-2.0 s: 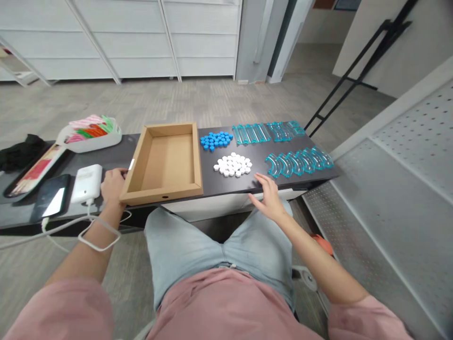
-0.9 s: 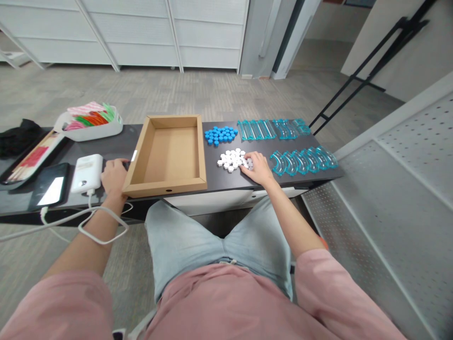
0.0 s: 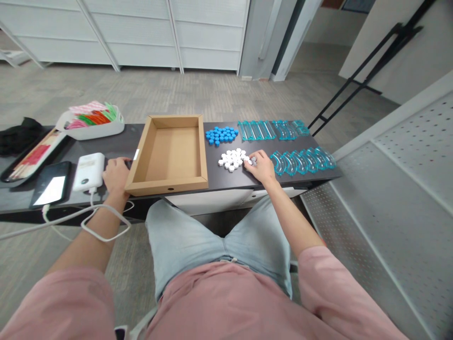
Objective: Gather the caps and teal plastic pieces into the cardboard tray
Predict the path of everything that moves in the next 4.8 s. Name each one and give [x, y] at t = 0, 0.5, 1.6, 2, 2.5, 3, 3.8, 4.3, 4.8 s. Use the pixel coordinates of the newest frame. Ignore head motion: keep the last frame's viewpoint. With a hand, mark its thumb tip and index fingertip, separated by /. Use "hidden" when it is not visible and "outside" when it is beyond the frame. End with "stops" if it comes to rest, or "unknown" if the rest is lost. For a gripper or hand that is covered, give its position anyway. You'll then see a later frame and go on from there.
handful of white caps: [251, 161] [249, 147] [164, 165] stops
handful of white caps: [237, 158] [237, 158] [238, 158] [235, 160] [238, 160] [238, 161] [243, 145] [186, 147] [176, 176]
right hand: [245, 161]/[247, 160] [242, 147]/[244, 147] [230, 169]/[236, 148] [226, 166]/[228, 152] [229, 164]/[234, 156] [231, 161]/[234, 161] [237, 145]/[242, 149] [175, 148]/[183, 148] [228, 145]/[230, 142]

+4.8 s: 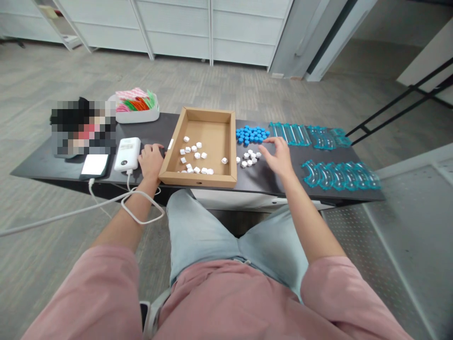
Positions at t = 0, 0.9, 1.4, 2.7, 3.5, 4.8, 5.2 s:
handful of white caps: [248, 158] [243, 160] [251, 141] [188, 148] stops
handful of blue caps: [260, 134] [260, 134] [260, 134] [260, 134] [250, 135] [253, 151] [255, 151]
handful of blue caps: [243, 137] [243, 137] [243, 137] [243, 137] [242, 137] [241, 148] [241, 148]
handful of blue caps: [251, 132] [251, 132] [251, 132] [251, 132] [243, 130] stops
right hand: [259, 146]/[260, 143] [236, 162]/[237, 159] [239, 135]/[240, 140] [222, 149]/[222, 146] [238, 143]/[250, 128] [246, 155]/[247, 146] [249, 153]/[250, 151]

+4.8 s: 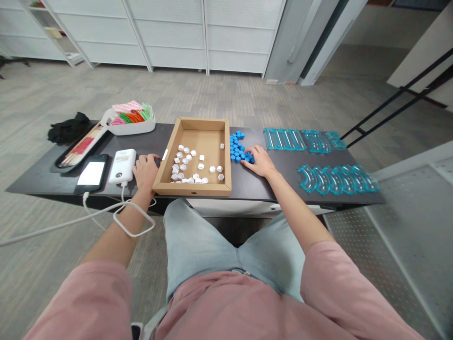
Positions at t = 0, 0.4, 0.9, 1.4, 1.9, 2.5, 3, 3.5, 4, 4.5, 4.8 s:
handful of blue caps: [248, 157] [251, 157] [240, 148] [207, 163] stops
handful of blue caps: [236, 154] [236, 154] [236, 154] [237, 154] [237, 154] [238, 157] [239, 159] [237, 158] [248, 152] [250, 151] [237, 139]
right hand: [241, 161]/[243, 152] [244, 160]/[245, 158] [230, 147]/[232, 148] [221, 142]/[220, 141] [231, 163]/[233, 142] [233, 162]/[235, 152] [233, 164]/[235, 154] [234, 162]/[234, 159] [243, 154]/[243, 153] [248, 140]/[250, 143] [233, 123]/[233, 130]

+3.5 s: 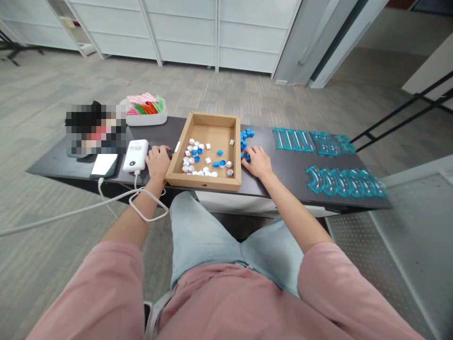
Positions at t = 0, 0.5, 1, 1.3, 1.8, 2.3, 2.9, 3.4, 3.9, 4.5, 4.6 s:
handful of blue caps: [246, 156] [257, 150] [259, 149] [247, 136] [203, 156] [214, 156] [214, 156] [214, 156] hidden hidden hidden
blue cap: hidden hidden [257, 163] [257, 163] [257, 163] [251, 160] [245, 155] [248, 145] [211, 155] [210, 160] [210, 160]
right hand: [242, 159]/[243, 156] [252, 151]/[252, 151] [258, 138]/[259, 142] [245, 120]/[244, 127] [198, 158]/[189, 153] [219, 141]/[216, 137] [244, 162]/[242, 155] [244, 142]/[246, 144] [210, 153]/[211, 150] [211, 163]/[208, 157] [209, 166]/[208, 162]

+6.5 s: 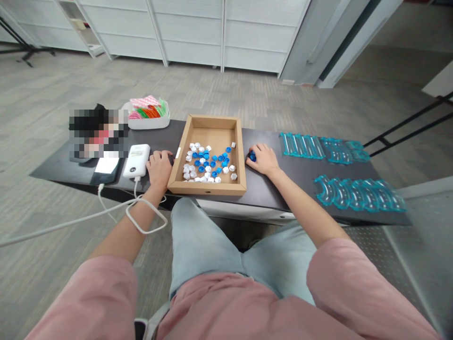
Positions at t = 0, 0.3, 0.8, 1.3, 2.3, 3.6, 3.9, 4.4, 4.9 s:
handful of blue caps: [252, 156] [253, 156] [262, 150] [216, 144] [219, 148] stops
blue cap: hidden hidden hidden [270, 164] [260, 154] hidden hidden hidden hidden
straight teal plastic piece: [287, 144] [287, 144] [287, 144] [287, 144] [287, 144] [278, 150] [272, 154] [222, 131] [218, 136]
right hand: [247, 159]/[249, 153] [250, 159]/[249, 153] [258, 152]/[254, 149] [211, 142]/[206, 135] [253, 157]/[252, 152] [280, 160]/[280, 160] [282, 157]/[282, 162] [228, 133]/[232, 139] [256, 135]/[257, 131]

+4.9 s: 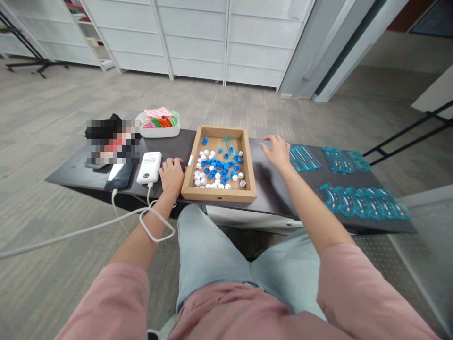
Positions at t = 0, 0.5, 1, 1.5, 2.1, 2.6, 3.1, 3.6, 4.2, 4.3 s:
straight teal plastic piece: [295, 160] [293, 159] [255, 148] [215, 183] [215, 183] [215, 183] [215, 183] [215, 183] hidden hidden
straight teal plastic piece: [303, 158] [303, 158] [303, 158] [303, 158] [297, 155] [268, 143] [224, 169] [224, 169] hidden hidden
straight teal plastic piece: [311, 157] [311, 157] [311, 157] [311, 157] [311, 157] [311, 157] [311, 157] [296, 158] [219, 138] [212, 142]
right hand: [262, 144]/[263, 141] [293, 166]/[290, 161] [261, 157]/[254, 151] [246, 163]/[240, 154] [302, 164]/[299, 160] [273, 151]/[267, 147] [246, 149]/[242, 145] [296, 164]/[295, 161] [221, 147]/[220, 140] [212, 149]/[212, 140]

